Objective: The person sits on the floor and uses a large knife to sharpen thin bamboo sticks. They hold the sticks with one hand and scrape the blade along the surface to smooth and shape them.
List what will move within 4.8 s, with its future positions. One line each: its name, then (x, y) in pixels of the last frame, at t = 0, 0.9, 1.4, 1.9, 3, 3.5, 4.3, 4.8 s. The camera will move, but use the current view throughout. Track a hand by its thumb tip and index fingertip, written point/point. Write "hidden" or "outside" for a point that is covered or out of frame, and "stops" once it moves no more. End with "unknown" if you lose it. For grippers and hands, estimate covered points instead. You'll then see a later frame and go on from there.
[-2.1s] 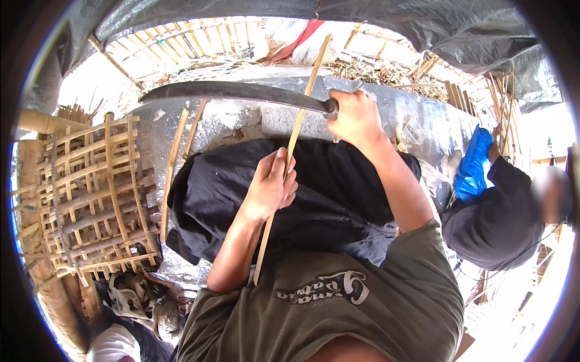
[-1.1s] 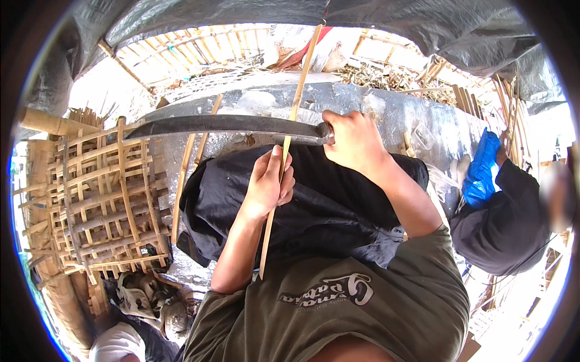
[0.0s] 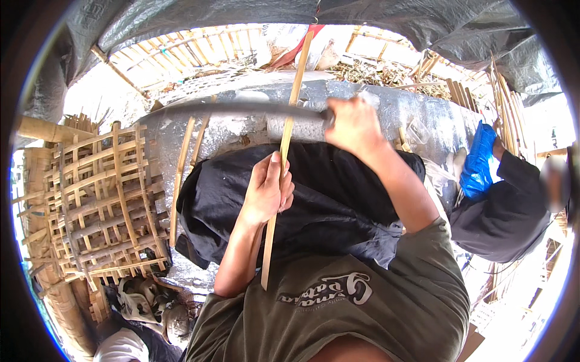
large machete knife: (263, 109) (278, 64) (272, 79) (275, 83) (297, 96) (305, 95) (300, 96) (275, 104)
thin bamboo strip: (285, 145) (275, 156) (278, 158) (274, 159) (270, 174) (259, 170) (272, 161) (284, 147)
left hand: (275, 149)/(286, 172) (262, 165)/(272, 190) (268, 167)/(276, 190) (263, 167)/(273, 190) (265, 175)/(283, 171) (249, 159)/(275, 152) (267, 162)/(279, 155) (277, 157)/(278, 155)
right hand: (336, 121)/(335, 115) (348, 90)/(343, 79) (344, 104)/(339, 92) (346, 94)/(339, 82) (344, 136)/(353, 136) (348, 147)/(360, 150) (340, 139)/(352, 137) (337, 135)/(341, 125)

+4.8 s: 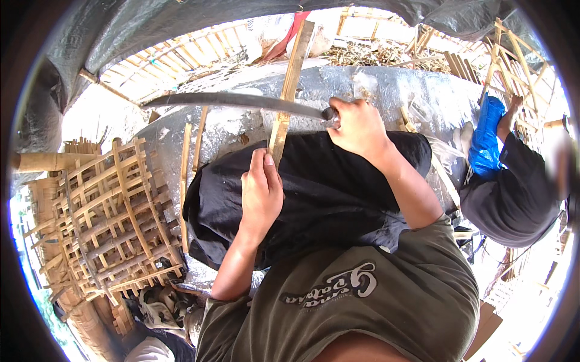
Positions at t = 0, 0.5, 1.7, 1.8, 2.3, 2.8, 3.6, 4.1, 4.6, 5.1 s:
large machete knife: (263, 102) (257, 115) (267, 99) (260, 106) (255, 139) (260, 102) (271, 107) (276, 92) (264, 132) (288, 94)
thin bamboo strip: (277, 145) (278, 151) (278, 154) (275, 153) (278, 154) (277, 158) (283, 159) (288, 153) stops
left hand: (271, 157)/(273, 154) (271, 166)/(273, 173) (266, 172)/(274, 177) (264, 174)/(272, 177) (268, 180)/(273, 182) (268, 180)/(272, 181) (273, 187)/(278, 186) (278, 178)/(282, 176) (282, 182)/(287, 181) (282, 186)/(287, 183)
right hand: (332, 124)/(335, 114) (332, 129)/(335, 117) (340, 103)/(341, 92) (336, 111)/(335, 99) (328, 114)/(329, 107) (334, 100)/(335, 87) (341, 103)/(343, 95) (349, 99)/(350, 89) (341, 114)/(339, 105) (350, 92)/(359, 88)

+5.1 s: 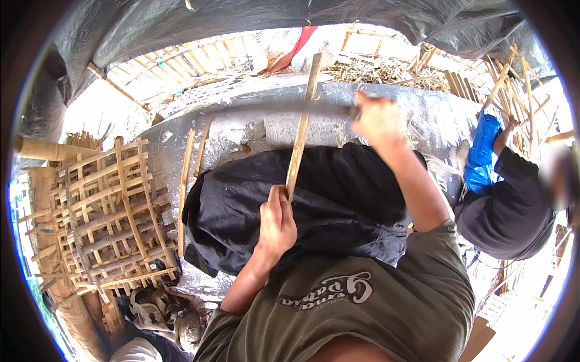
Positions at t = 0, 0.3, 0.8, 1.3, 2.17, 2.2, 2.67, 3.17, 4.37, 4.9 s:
large machete knife: (295, 107) (275, 146) (291, 101) (303, 76) (298, 93) (294, 96) (286, 105) (300, 91) (308, 85) (323, 93)
thin bamboo strip: (295, 167) (300, 163) (295, 164) (295, 163) (298, 160) (299, 161) (307, 160) (307, 162) (307, 167) (315, 170)
left hand: (283, 195)/(288, 193) (288, 190)/(293, 190) (283, 186)/(287, 186) (285, 189)/(290, 190) (287, 186)/(289, 183) (287, 186)/(290, 183) (293, 186)/(295, 183) (292, 190)/(295, 185) (293, 196)/(297, 193) (300, 201)/(303, 198)
right hand: (354, 109)/(363, 106) (342, 125)/(346, 118) (354, 112)/(355, 103) (358, 109)/(361, 98) (363, 116)/(365, 104) (363, 116)/(364, 105) (355, 119)/(359, 109) (363, 103)/(367, 96) (372, 114)/(375, 103) (380, 107)/(382, 98)

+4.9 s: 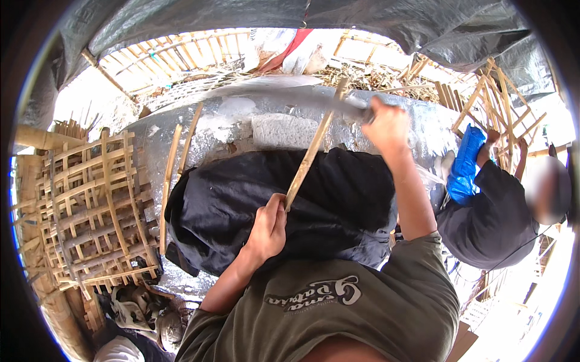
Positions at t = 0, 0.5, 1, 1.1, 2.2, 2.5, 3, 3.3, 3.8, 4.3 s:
large machete knife: (313, 98) (311, 82) (363, 51) (372, 53) (443, 57) (432, 51) (411, 110) (396, 138) (385, 134) (356, 99)
thin bamboo strip: (301, 174) (301, 172) (294, 181) (287, 177) (297, 155) (290, 159) (246, 114) (244, 115) (213, 107) (261, 102)
left hand: (284, 204)/(287, 201) (283, 202)/(288, 200) (274, 215)/(278, 216) (270, 213)/(273, 211) (258, 182)/(258, 167) (252, 184)/(258, 165) (263, 157)/(274, 146) (259, 128)/(272, 122) (232, 129)/(252, 131) (259, 140)/(276, 139)
right hand: (369, 115)/(371, 106) (371, 114)/(376, 108) (388, 109)/(389, 103) (389, 110)/(392, 108) (396, 97)/(394, 90) (386, 102)/(391, 97) (364, 121)/(365, 124) (329, 145)/(332, 150) (313, 179)/(316, 150) (324, 174)/(324, 167)

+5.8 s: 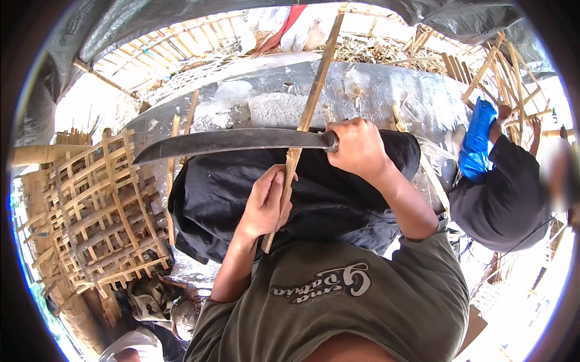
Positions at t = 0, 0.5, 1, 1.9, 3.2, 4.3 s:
large machete knife: (258, 138) (285, 108) (297, 98) (257, 151) (277, 109) (291, 41)
thin bamboo strip: (304, 125) (283, 156) (290, 160) (278, 135) (286, 143) (279, 137)
left hand: (281, 172)/(296, 181) (266, 190)/(278, 199) (273, 192)/(284, 204) (274, 167)/(285, 176) (278, 177)/(286, 191) (266, 187)/(276, 199)
right hand: (333, 142)/(337, 138) (333, 141)/(342, 142) (331, 145)/(339, 143) (313, 150)/(315, 148) (329, 119)/(330, 116) (348, 74)/(347, 68)

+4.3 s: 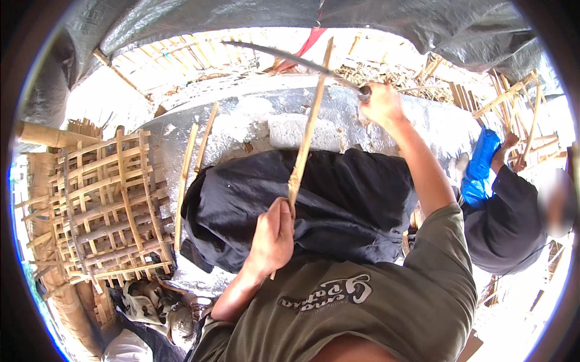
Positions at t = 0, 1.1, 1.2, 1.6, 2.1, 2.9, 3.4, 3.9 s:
large machete knife: (315, 67) (353, 40) (354, 45) (324, 94) (246, 159) (256, 152) (283, 98) (277, 117)
thin bamboo strip: (302, 158) (253, 134) (254, 138) (273, 138) (289, 134) (293, 136) (304, 153) (298, 150)
left hand: (286, 203)/(293, 216) (248, 179)/(260, 192) (249, 180)/(259, 192) (265, 184)/(272, 195) (276, 181)/(290, 194) (286, 191)/(286, 198) (291, 198)/(290, 203) (287, 191)/(281, 187)
right hand: (364, 104)/(364, 98) (377, 69)/(385, 65) (377, 72)/(385, 67) (332, 114)/(342, 114) (317, 162)/(316, 150) (326, 156)/(329, 151) (346, 124)/(348, 118) (344, 141)/(347, 135)

